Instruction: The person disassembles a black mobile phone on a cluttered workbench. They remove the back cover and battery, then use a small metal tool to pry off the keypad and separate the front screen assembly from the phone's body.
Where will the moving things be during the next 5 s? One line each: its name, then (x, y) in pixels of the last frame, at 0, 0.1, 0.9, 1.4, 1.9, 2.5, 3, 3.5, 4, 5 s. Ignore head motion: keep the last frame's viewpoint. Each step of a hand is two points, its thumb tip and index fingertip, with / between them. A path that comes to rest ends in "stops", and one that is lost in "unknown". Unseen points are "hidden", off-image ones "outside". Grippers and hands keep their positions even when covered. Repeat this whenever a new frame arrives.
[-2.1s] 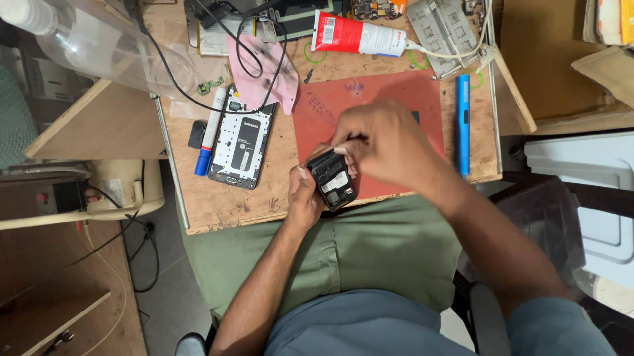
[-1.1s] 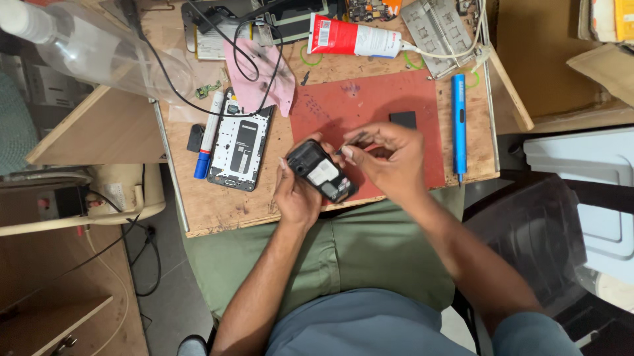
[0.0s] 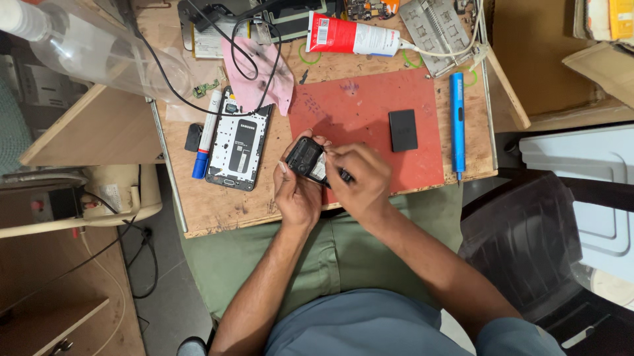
black phone rear housing frame: (314, 163) (317, 166) (319, 169) (319, 169) (317, 169) (318, 172) (318, 175) (318, 174) (318, 175) (332, 177)
small metal blade tool: (330, 151) (334, 151) (363, 164) (366, 171) (364, 173) (359, 163) (373, 168) (363, 176) (369, 170) (362, 152)
left hand: (281, 165)/(307, 134) (280, 166)/(307, 136) (276, 163)/(308, 135) (276, 165)/(307, 136) (276, 162)/(306, 138) (275, 163)/(307, 139) (273, 166)/(307, 141) (275, 167)/(305, 142) (273, 166)/(303, 144) (284, 173)/(301, 151)
right hand: (329, 156)/(336, 158) (330, 151)/(338, 153) (348, 163)/(351, 162) (349, 167)/(352, 165) (348, 169)/(349, 167) (342, 164)/(349, 166) (353, 171)/(357, 170) (351, 178)/(356, 177) (353, 172)/(357, 172) (342, 201)/(349, 165)

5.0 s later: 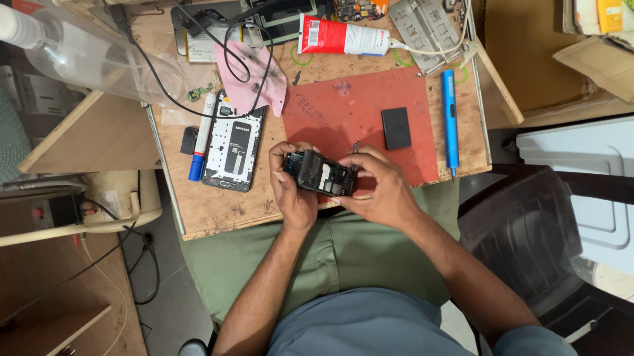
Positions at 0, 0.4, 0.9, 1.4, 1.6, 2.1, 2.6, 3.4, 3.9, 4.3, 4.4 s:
black phone rear housing frame: (326, 175) (408, 101) (402, 106) stops
phone circuit board with screen: (295, 165) (314, 176) (311, 175) (310, 174) (311, 175) (317, 174) (351, 155) (345, 150) (302, 168) (303, 176) (304, 181)
black phone front housing with keypad: hidden hidden hidden hidden hidden (311, 189) (311, 175) (269, 136) stops
white keypad dome sheet: hidden hidden hidden hidden hidden hidden (371, 164) (364, 166) (326, 185) (331, 192) (331, 197)
small metal blade tool: (355, 149) hidden hidden hidden hidden hidden hidden hidden (374, 168) (358, 204) (359, 207)
left hand: (277, 172)/(294, 150) (268, 169)/(291, 147) (255, 162)/(293, 148) (255, 162)/(293, 150) (255, 161)/(293, 149) (260, 157)/(300, 143) (305, 143)/(295, 125) (338, 173)/(317, 111) (288, 188)/(276, 111) (295, 211)/(272, 123) (297, 217)/(271, 127)
right hand: (337, 199)/(342, 163) (399, 139)/(417, 115) (368, 159)/(370, 151) (344, 196)/(338, 188) (349, 199)/(332, 192) (356, 191)/(353, 192) (383, 160)/(382, 157) (375, 163)/(375, 154) (365, 184)/(366, 172) (352, 209)/(343, 205) (350, 212)/(345, 209)

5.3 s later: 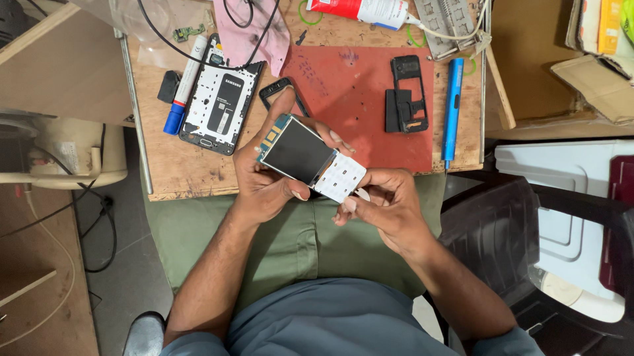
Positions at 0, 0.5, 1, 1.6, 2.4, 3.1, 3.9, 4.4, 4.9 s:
phone circuit board with screen: (311, 160) (311, 161) (311, 162) (313, 160) (314, 157) (310, 160) (294, 144) (301, 146) (327, 157)
white keypad dome sheet: (340, 178) (339, 180) (340, 181) (339, 181) (339, 186) (329, 201) (359, 221) (377, 244) (381, 245)
small metal blade tool: (362, 195) (361, 196) (363, 197) (376, 155) (377, 161) hidden hidden hidden hidden
left hand: (308, 199)/(288, 97) (307, 199)/(288, 96) (307, 199)/(290, 99) (307, 197)/(292, 97) (309, 195)/(297, 97) (309, 191)/(299, 96) (282, 156)/(279, 77) (284, 148)/(286, 81) (333, 172)/(325, 102)
right hand: (350, 203)/(344, 194) (349, 203)/(343, 196) (348, 203)/(344, 198) (358, 186)/(365, 163) (360, 180)/(370, 173) (348, 202)/(358, 197) (369, 225)/(387, 231) (381, 253)/(400, 249) (382, 256)/(403, 254)

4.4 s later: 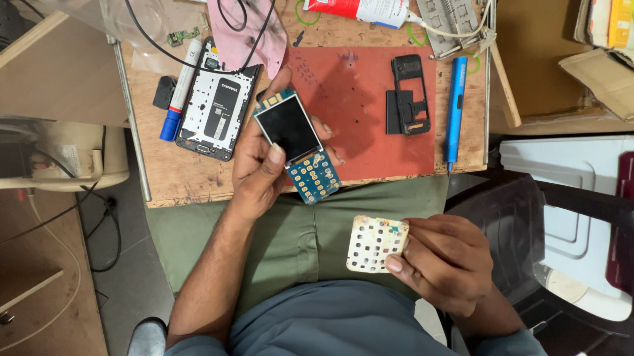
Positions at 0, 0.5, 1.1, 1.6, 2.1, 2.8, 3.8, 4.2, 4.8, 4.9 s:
phone circuit board with screen: (298, 146) (326, 156) (295, 123) (324, 153) (332, 122) (332, 124) stops
black phone front housing with keypad: (263, 98) (263, 98) (263, 98) (287, 120) (277, 114) stops
white keypad dome sheet: (377, 245) (382, 246) (524, 185) (489, 164) (442, 158) (382, 158) (285, 155) (269, 130) (270, 123) (270, 123)
small metal blade tool: hidden hidden hidden hidden hidden hidden (384, 169) (382, 158) (345, 165) (347, 169)
left hand: (280, 150)/(282, 78) (333, 171)/(324, 99) (295, 139)/(282, 86) (316, 163)/(310, 121) (326, 134)/(301, 78) (307, 172)/(308, 127) (275, 162)/(273, 148) (264, 141)/(254, 120) (319, 173)/(330, 153) (321, 175)/(331, 155)
right hand: (381, 255)/(400, 251) (382, 257)/(403, 256) (505, 191)/(528, 198) (494, 171)/(500, 179) (455, 160)/(454, 170) (392, 169)/(391, 162) (373, 165)/(371, 157) (377, 162)/(382, 155) (356, 167)/(354, 162) (355, 168)/(352, 164)

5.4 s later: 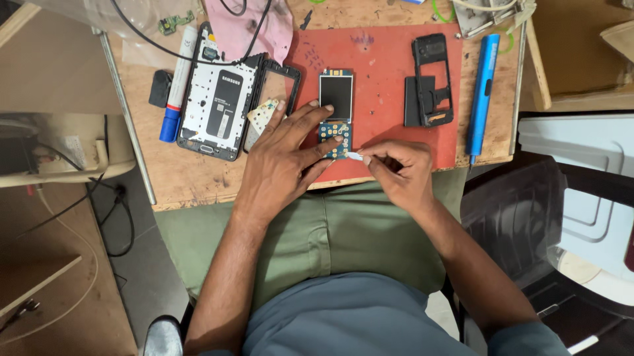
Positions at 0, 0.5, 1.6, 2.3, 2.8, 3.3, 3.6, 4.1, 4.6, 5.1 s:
left hand: (328, 167)/(336, 144) (330, 166)/(338, 143) (330, 168)/(336, 125) stops
right hand: (369, 158)/(363, 153) (366, 159)/(358, 154) (370, 148)/(362, 147) (371, 149)/(363, 147) (370, 149)/(362, 147) (368, 150)/(361, 149) (368, 152)/(360, 151) (378, 146)/(371, 145) stops

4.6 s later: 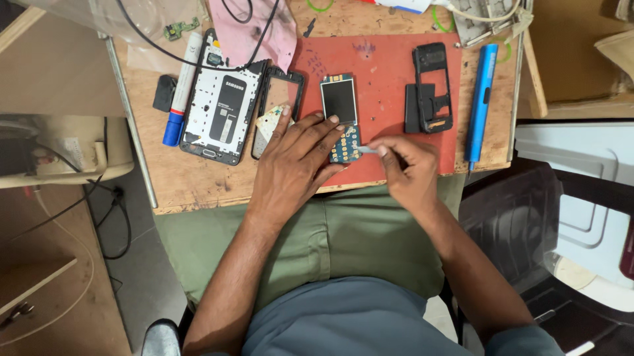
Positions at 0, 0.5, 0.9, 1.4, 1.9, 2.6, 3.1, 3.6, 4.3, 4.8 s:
small metal blade tool: (367, 150) (363, 153) (365, 152) (363, 156) (351, 160) (342, 162) (349, 159) (346, 159) (343, 164) (334, 164)
left hand: (341, 171)/(343, 126) (340, 171)/(343, 127) (339, 171)/(343, 125) (341, 172)/(341, 115) (310, 161)/(341, 117) (315, 149)/(303, 88) (315, 150)/(306, 89) (312, 152)/(308, 90) stops
right hand: (380, 147)/(373, 145) (379, 148)/(372, 145) (380, 147)/(372, 144) (378, 148)/(370, 146) (367, 160)/(358, 155) (355, 161)/(347, 157) (352, 164)/(349, 160) (348, 166)/(346, 162) stops

